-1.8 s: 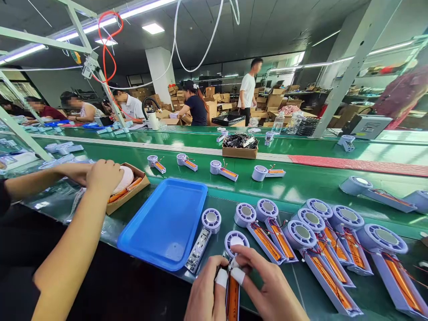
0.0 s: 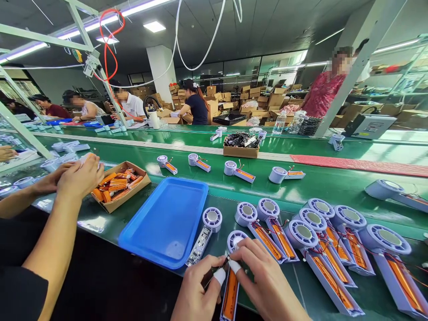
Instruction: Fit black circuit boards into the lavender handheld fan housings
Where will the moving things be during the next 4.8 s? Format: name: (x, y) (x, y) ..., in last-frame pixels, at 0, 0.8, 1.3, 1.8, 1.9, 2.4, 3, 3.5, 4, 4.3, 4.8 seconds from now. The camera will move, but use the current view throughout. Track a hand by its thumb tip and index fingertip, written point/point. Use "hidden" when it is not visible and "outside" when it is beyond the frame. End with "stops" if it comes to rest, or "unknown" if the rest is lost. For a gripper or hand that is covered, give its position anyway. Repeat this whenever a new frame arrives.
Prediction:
black circuit board: (213, 274) (216, 269) (213, 267) (216, 274) (216, 276) (217, 285) (210, 273) (212, 280) (209, 275) (210, 271) (258, 287)
left hand: (218, 270)/(225, 260) (214, 274)/(219, 255) (204, 281)/(229, 260) (212, 281)/(220, 260) (216, 279)/(223, 269) (219, 283)/(226, 274) (218, 272)/(225, 266) (220, 272)/(228, 264) (216, 273)/(222, 265) (227, 268)/(229, 266) (185, 206)/(189, 200)
right hand: (240, 263)/(231, 264) (258, 275)/(242, 259) (235, 266)/(231, 261) (235, 268)/(231, 270) (238, 269)/(230, 269) (234, 269)/(228, 264) (232, 259)/(224, 262) (233, 260)/(229, 262) (232, 259)/(225, 257) (231, 255)/(225, 263) (246, 262)/(239, 259)

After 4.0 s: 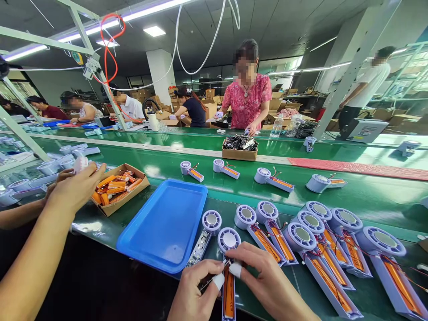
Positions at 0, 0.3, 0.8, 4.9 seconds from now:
black circuit board: (209, 279) (210, 275) (258, 291) hidden
left hand: (216, 277)/(222, 268) (227, 272)/(229, 270) (185, 209)/(189, 203) (228, 262)/(229, 249)
right hand: (232, 263)/(224, 261) (231, 259)/(225, 267) (246, 265)/(239, 262) unknown

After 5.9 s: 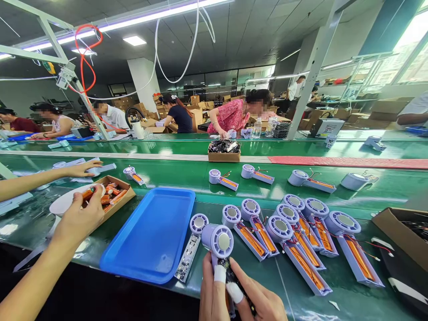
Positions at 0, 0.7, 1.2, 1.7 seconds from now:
left hand: (226, 276)/(217, 261) (217, 265)/(216, 254) (207, 236)/(210, 234) unknown

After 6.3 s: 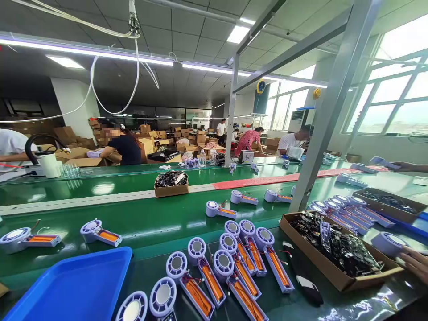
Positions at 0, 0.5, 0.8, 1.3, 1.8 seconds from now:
lavender handheld fan housing: (167, 312) outside outside outside hidden
black circuit board: (170, 317) outside outside outside hidden
lavender fan housing with circuit board: (130, 315) (130, 315) outside outside hidden

